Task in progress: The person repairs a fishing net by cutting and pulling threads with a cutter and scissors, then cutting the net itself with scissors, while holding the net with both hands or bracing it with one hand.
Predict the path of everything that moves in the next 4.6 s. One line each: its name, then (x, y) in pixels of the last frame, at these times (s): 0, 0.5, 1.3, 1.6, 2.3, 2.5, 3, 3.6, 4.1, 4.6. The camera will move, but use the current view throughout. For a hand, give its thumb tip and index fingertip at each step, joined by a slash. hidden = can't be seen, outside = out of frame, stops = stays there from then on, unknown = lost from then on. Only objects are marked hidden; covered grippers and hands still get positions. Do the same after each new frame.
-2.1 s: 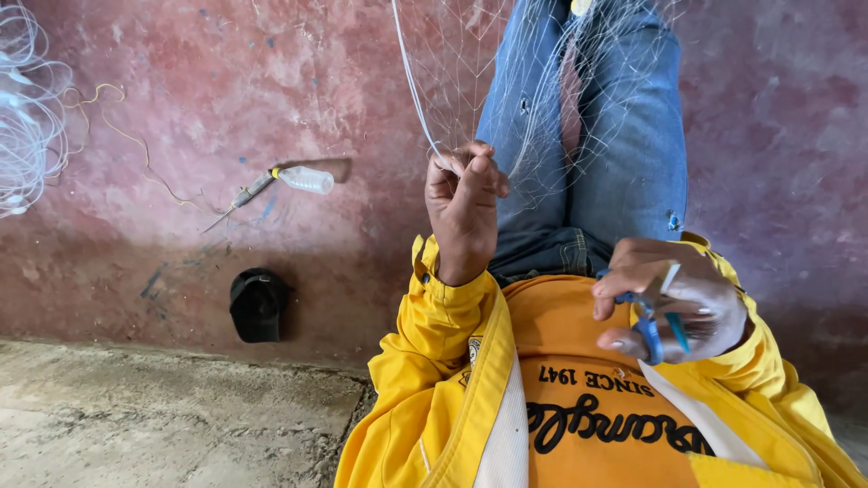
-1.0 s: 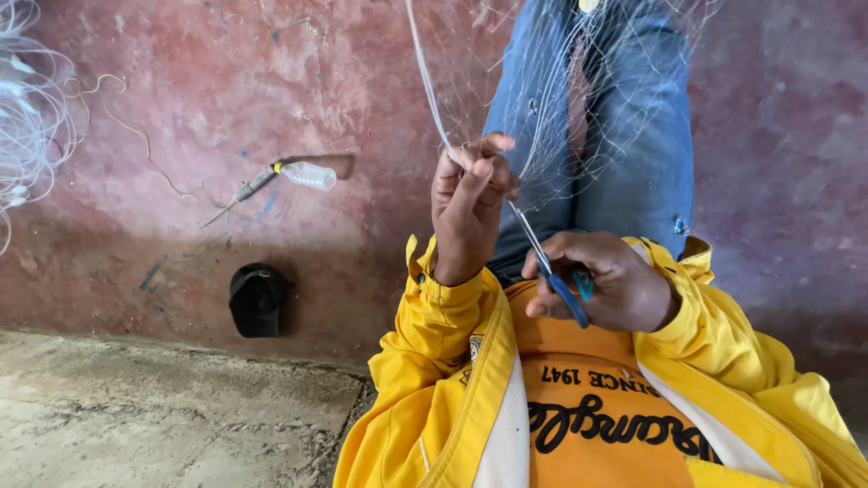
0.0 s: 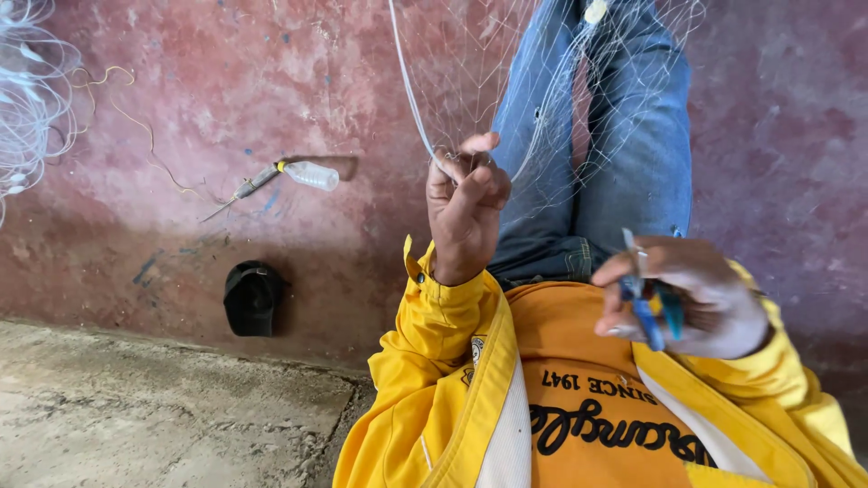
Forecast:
blue-handled scissors: (640, 291) (629, 187) (603, 142) (617, 139) (635, 133) (636, 137) (605, 191) (663, 232) (676, 228) (692, 221)
clear fishing net with white cord: (536, 88) (510, 96) (516, 87) (534, 82) (556, 83) (559, 81) (561, 80) (612, 88) (625, 81) (642, 74)
teal pointed cutter: (671, 314) (697, 226) (666, 172) (677, 171) (688, 170) (684, 173) (649, 192) (692, 240) (699, 240) (713, 229)
left hand: (485, 169)/(464, 194) (472, 188)/(453, 211) (486, 178)/(464, 205) (503, 173)/(476, 201) (521, 161)/(490, 184) (524, 163)/(492, 186) (499, 159)/(473, 182) (531, 119)/(524, 115) (547, 127)/(552, 125) (519, 110)/(521, 105)
right hand: (606, 331)/(602, 279) (627, 212)/(641, 151) (657, 105)/(632, 101) (678, 118)/(641, 105) (720, 100)/(671, 96) (704, 78)/(675, 106) (603, 217)/(588, 139) (641, 253)/(658, 206) (648, 245)/(676, 194) (660, 233)/(691, 183)

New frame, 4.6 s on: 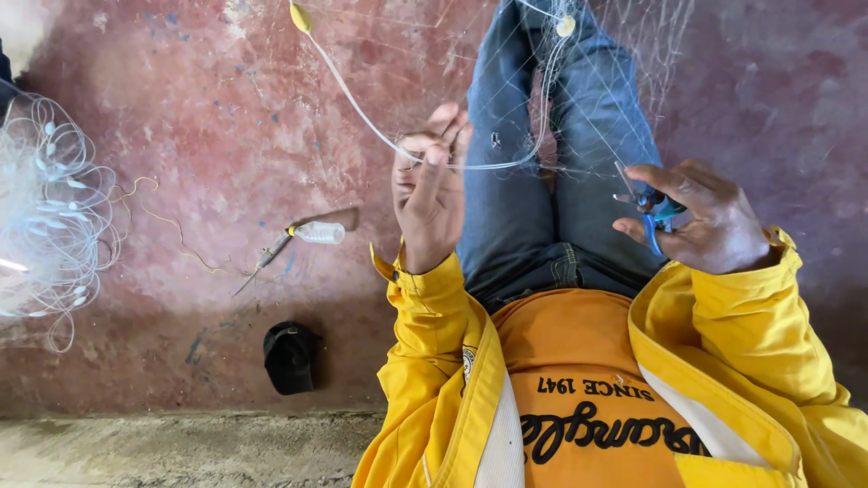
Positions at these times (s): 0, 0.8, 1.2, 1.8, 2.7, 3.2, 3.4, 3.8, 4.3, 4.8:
blue-handled scissors: (644, 209) (803, 240) (827, 312) (638, 248) (614, 218) (590, 181) (588, 181) (584, 180) (601, 179) (678, 207)
clear fishing net with white cord: (545, 95) (520, 93) (512, 94) (507, 100) stops
teal pointed cutter: (666, 213) hidden hidden (670, 256) (647, 237) (626, 211) (621, 212) (617, 211) (634, 208) (724, 229)
left hand: (439, 154)/(438, 150) (476, 178)/(482, 177) (474, 177)/(482, 173) (474, 181)/(482, 178) (483, 185)/(491, 184) (486, 190)/(491, 189) (486, 189)/(491, 189) (491, 190)/(497, 189) (487, 187)/(498, 183) (489, 196)/(494, 190)
right hand: (621, 226)/(631, 175) (781, 299)/(777, 218) (822, 348)/(849, 330) (623, 294)/(604, 247) (578, 235)/(611, 184) (599, 173)/(598, 151) (590, 163)/(594, 153) (585, 170)/(587, 154) (592, 168)/(601, 153) (639, 218)/(668, 175)

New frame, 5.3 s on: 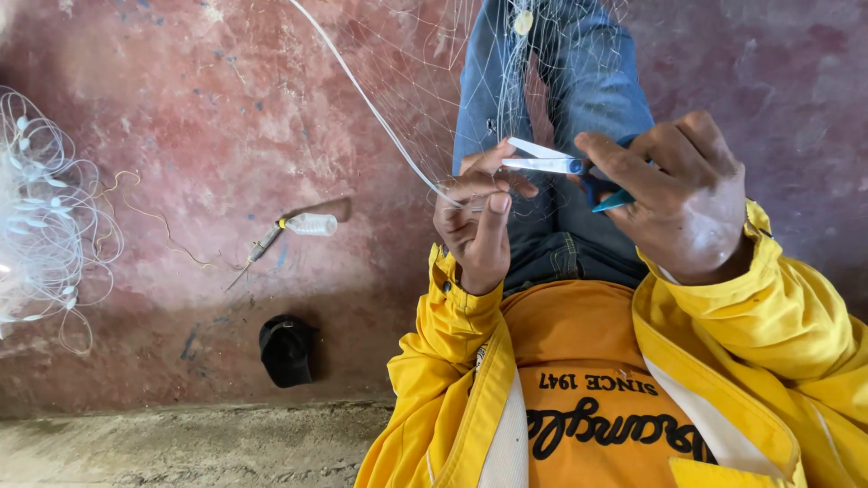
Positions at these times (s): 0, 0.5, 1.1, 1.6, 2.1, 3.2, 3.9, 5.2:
blue-handled scissors: (574, 165) (571, 162) (574, 200) (620, 216) (660, 233) outside (605, 174) (621, 135)
clear fishing net with white cord: (499, 92) (497, 95) (515, 94) (552, 80) (584, 75) (556, 58) (528, 70) (516, 88)
teal pointed cutter: (613, 202) (612, 201) (614, 204) (656, 223) (692, 242) hidden (654, 206) (664, 167)
left hand: (499, 195)/(501, 188) (500, 197)/(500, 188) (488, 185)/(490, 184) (482, 139)/(498, 110) (559, 121)/(557, 116) (541, 143)/(547, 135) (520, 171)/(528, 167) (535, 160)/(540, 147)
right hand: (606, 155)/(589, 142) (603, 148)/(585, 142) (563, 217)/(563, 158) (597, 235)/(605, 190) (626, 248)/(638, 209) (806, 259)/(845, 195) (597, 184)/(601, 148) (636, 110)/(624, 101)

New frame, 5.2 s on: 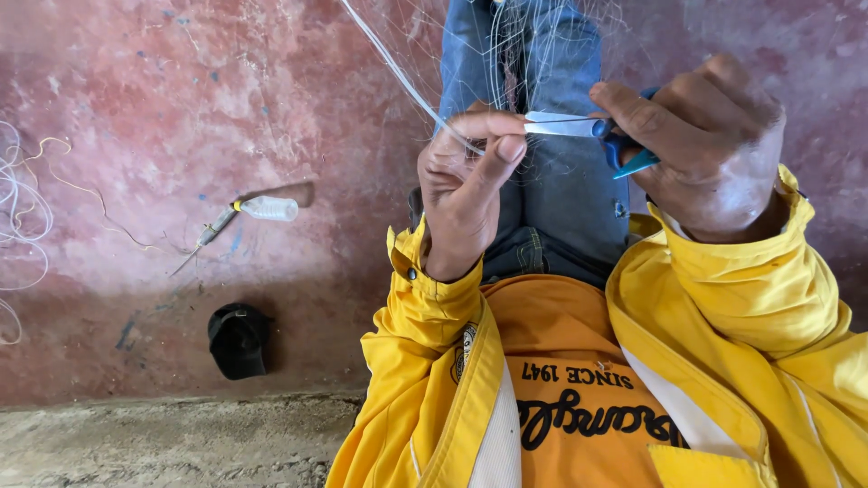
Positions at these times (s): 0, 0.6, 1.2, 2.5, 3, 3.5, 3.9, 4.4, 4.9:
blue-handled scissors: (598, 127) (607, 123) (608, 119) (615, 111) (614, 109) (583, 182) (603, 189) (640, 186) (758, 137)
clear fishing net with white cord: (499, 65) (503, 65) (500, 61) (489, 71) (494, 68) (505, 54) (508, 36) (524, 29) (510, 28)
teal pointed cutter: (637, 163) (646, 158) (649, 157) (657, 147) (658, 145) (617, 176) (637, 188) (672, 183) (797, 158)
left hand: (514, 144)/(520, 131) (518, 140)/(522, 127) (519, 142)/(523, 124) (508, 137)/(520, 124) (513, 133)/(523, 123) (467, 117)/(474, 105) (425, 101)/(435, 96) (456, 122)/(468, 117) (474, 138)/(490, 132)
right hand: (614, 103)/(603, 92) (631, 101)/(616, 84) (652, 99)/(620, 74) (611, 90)/(621, 63) (632, 101)/(621, 71) (567, 193)/(555, 134) (584, 208)/(582, 150) (611, 212)/(617, 129) (715, 95)/(786, 61)

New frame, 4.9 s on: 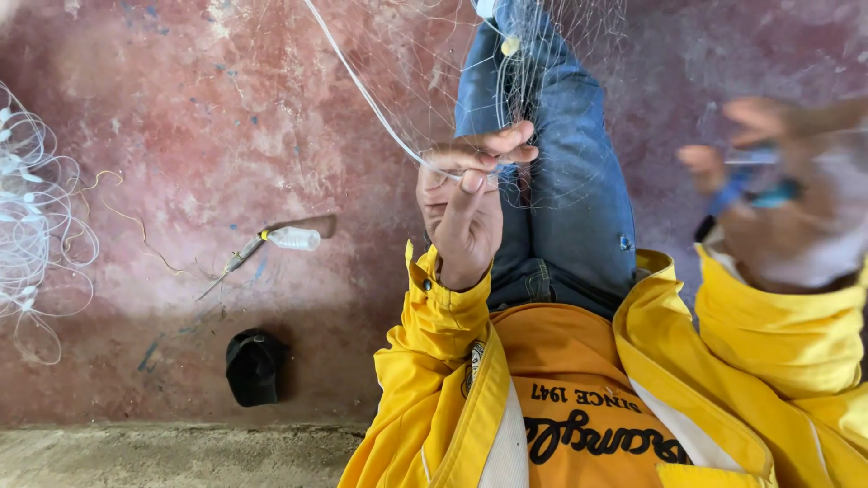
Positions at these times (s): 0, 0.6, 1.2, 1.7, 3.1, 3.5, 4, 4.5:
blue-handled scissors: (739, 176) (582, 145) (582, 144) (650, 135) (590, 144) (592, 137) (596, 131) (589, 182)
clear fishing net with white cord: (505, 84) (492, 86) (494, 86) (512, 82) (522, 68) (518, 68) (513, 71) (527, 67)
teal pointed cutter: (776, 195) (615, 180) (613, 178) (680, 169) (624, 177) (624, 171) (627, 167) (622, 187)
left hand: (475, 172)/(488, 167) (476, 176)/(490, 172) (479, 177)/(490, 170) (464, 165)/(476, 175) (502, 138)/(471, 177) (512, 140)/(479, 181) (514, 140)/(479, 184) (485, 124)/(470, 152)
right hand: (699, 139)/(755, 110) (592, 115)/(586, 112) (589, 115)/(586, 114) (605, 140)/(637, 116) (576, 151)/(595, 123) (594, 131)/(598, 110) (621, 104)/(604, 107) (566, 205)/(567, 155)

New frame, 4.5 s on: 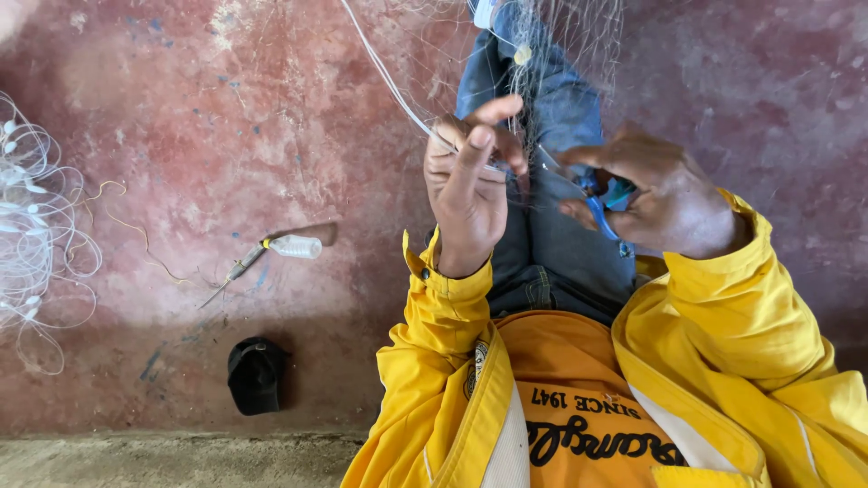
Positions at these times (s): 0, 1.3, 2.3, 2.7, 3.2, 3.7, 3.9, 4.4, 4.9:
blue-handled scissors: (586, 190) (636, 226) (855, 189) (615, 112) (584, 111) (584, 108) (582, 106) (590, 108) (631, 104)
clear fishing net with white cord: (523, 79) (569, 63) (511, 53) (502, 51) (504, 47) (508, 48) (509, 49) (512, 50) (535, 56)
teal pointed cutter: (618, 194) (664, 233) (652, 174) (646, 145) (616, 147) (614, 145) (612, 144) (618, 144) (660, 141)
left hand: (483, 134)/(469, 162) (512, 82)/(524, 76) (475, 119)/(479, 107) (480, 127)/(487, 111) (489, 122)/(494, 111) (487, 118)/(497, 108) (487, 120)/(497, 106) (492, 119)/(498, 99) (468, 116)/(482, 108)
right hand: (564, 213)/(564, 163) (609, 245)/(620, 206) (859, 142)/(861, 134) (621, 102)/(629, 80) (608, 85)/(596, 81) (607, 85)/(594, 82) (609, 84)/(593, 82) (598, 94)/(598, 89) (590, 117)/(634, 87)

